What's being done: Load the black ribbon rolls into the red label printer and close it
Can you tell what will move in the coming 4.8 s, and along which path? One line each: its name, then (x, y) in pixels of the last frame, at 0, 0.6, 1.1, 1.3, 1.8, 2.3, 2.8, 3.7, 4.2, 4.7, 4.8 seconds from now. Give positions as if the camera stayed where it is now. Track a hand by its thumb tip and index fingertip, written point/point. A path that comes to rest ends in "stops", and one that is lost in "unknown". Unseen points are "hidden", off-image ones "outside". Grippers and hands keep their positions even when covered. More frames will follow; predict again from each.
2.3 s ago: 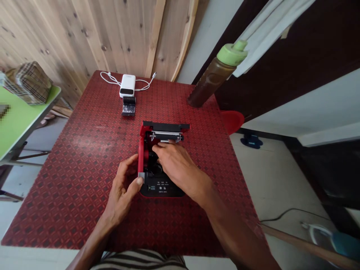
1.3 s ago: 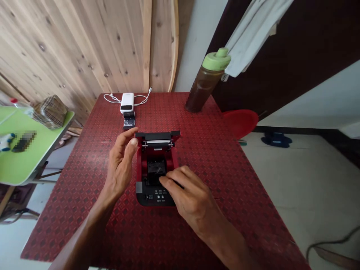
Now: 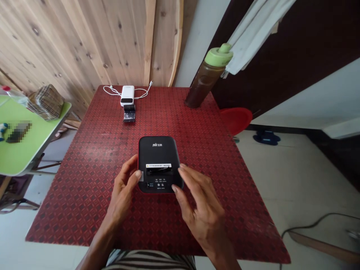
black ribbon roll with white core: hidden hidden (160, 162) (160, 162) (154, 158) (154, 153) (206, 129) (180, 144) stops
black ribbon roll with white core: hidden (184, 172) (184, 172) (184, 172) (184, 172) (184, 172) (184, 172) (184, 172) (186, 171) (203, 176) (183, 170)
right hand: (176, 185)/(176, 169) (171, 191)/(186, 173) (170, 190)/(188, 173) (174, 191)/(188, 173) (157, 157)/(152, 158) (156, 154)/(149, 154) (198, 136)/(201, 129) (190, 175)/(182, 166) (180, 175)/(177, 169) (206, 182)/(198, 170) (191, 175)/(180, 162)

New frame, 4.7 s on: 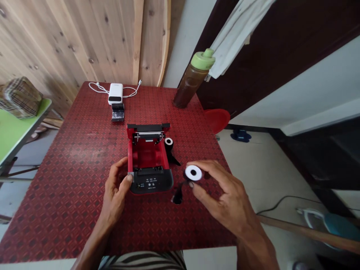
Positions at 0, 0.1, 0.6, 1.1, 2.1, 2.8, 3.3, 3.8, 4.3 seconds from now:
black ribbon roll with white core: (192, 175) (175, 170) (142, 160) (145, 160) hidden hidden hidden hidden (148, 159)
left hand: (131, 172)/(129, 159) (131, 172)/(130, 159) (130, 173)/(129, 159) (132, 172)/(130, 160) (137, 156)/(130, 144) (138, 161)/(132, 147) (133, 171)/(129, 155) stops
right hand: (194, 180)/(187, 169) (180, 174)/(170, 162) (150, 157)/(143, 162) (153, 160)/(140, 165) (160, 176)/(155, 175) (160, 177)/(156, 176) (173, 188)/(179, 172) (166, 193)/(173, 177) (165, 192)/(170, 177)

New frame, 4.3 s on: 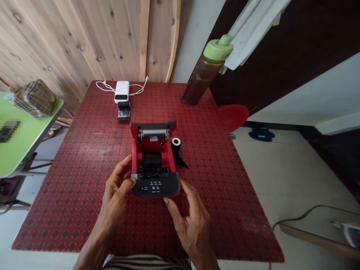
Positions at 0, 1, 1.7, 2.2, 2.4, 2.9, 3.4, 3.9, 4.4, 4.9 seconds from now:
black ribbon roll with white core: (176, 144) (176, 144) (176, 144) (176, 144) (176, 144) (176, 144) (179, 142) (154, 163) (149, 159) (149, 161)
black ribbon roll with white core: (152, 160) (150, 158) (146, 152) (205, 186) (185, 183) (183, 179) stops
right hand: (169, 196)/(176, 180) (152, 156)/(149, 156) (152, 156)/(148, 156) (203, 191)/(197, 180) (186, 188)/(178, 178) (206, 179)/(197, 173) (175, 146)/(171, 140) (165, 166)/(157, 166) (156, 157)/(150, 161) (161, 163)/(144, 166)

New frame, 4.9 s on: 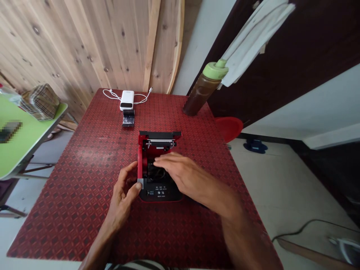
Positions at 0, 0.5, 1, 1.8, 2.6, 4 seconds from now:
left hand: (140, 179)/(139, 163) (137, 143)/(137, 133) (144, 167)/(136, 156) (141, 175)/(138, 161) (142, 178)/(138, 163) (156, 196)/(140, 162)
right hand: (165, 168)/(150, 170) (168, 177)/(159, 178) (170, 188)/(162, 184) (178, 195)/(176, 181) (180, 203)/(191, 187) (154, 164)/(147, 165)

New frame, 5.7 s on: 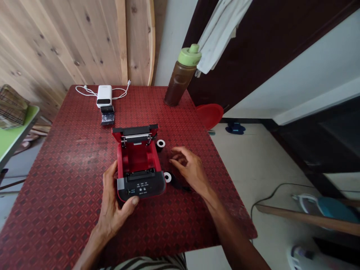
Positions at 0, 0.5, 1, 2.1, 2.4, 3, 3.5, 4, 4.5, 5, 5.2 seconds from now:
black ribbon roll with white core: (168, 178) (167, 179) (135, 164) (134, 165) (134, 164) hidden hidden hidden hidden (138, 163) (138, 163)
left hand: (136, 193)/(118, 160) (136, 193)/(118, 161) (136, 193)/(118, 162) (112, 172)/(109, 151) (106, 128)/(116, 135) (124, 166)/(122, 153) (121, 169)/(119, 156) (121, 179)/(120, 165) (122, 176)/(120, 164) (121, 178)/(120, 164) (121, 180)/(120, 164)
right hand: (170, 161)/(168, 155) (169, 182)/(162, 176) (145, 166)/(139, 166) (139, 168)/(142, 176) (146, 173)/(142, 182) (151, 179)/(142, 184) (153, 184)/(146, 180) (157, 195)/(162, 178) (157, 195)/(163, 178) (165, 189)/(166, 173) (162, 169)/(154, 165)

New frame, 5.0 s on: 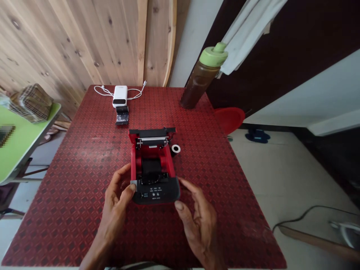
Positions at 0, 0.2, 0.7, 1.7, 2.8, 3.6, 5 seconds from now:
black ribbon roll with white core: (175, 150) (175, 150) (175, 150) (175, 150) (189, 150) (153, 171) (149, 167)
black ribbon roll with white core: (151, 167) (151, 167) (148, 165) (184, 181) (181, 182) (181, 182) hidden
left hand: (134, 180)/(133, 165) (133, 182)/(133, 165) (129, 185)/(131, 165) (131, 185)/(132, 166) (132, 185)/(132, 165) (131, 185)/(132, 166) (126, 137)/(131, 130)
right hand: (178, 198)/(180, 180) (178, 176)/(170, 171) (149, 162)/(142, 162) (183, 186)/(178, 176) (179, 154)/(182, 149) (158, 177)/(149, 169) (157, 179)/(151, 186)

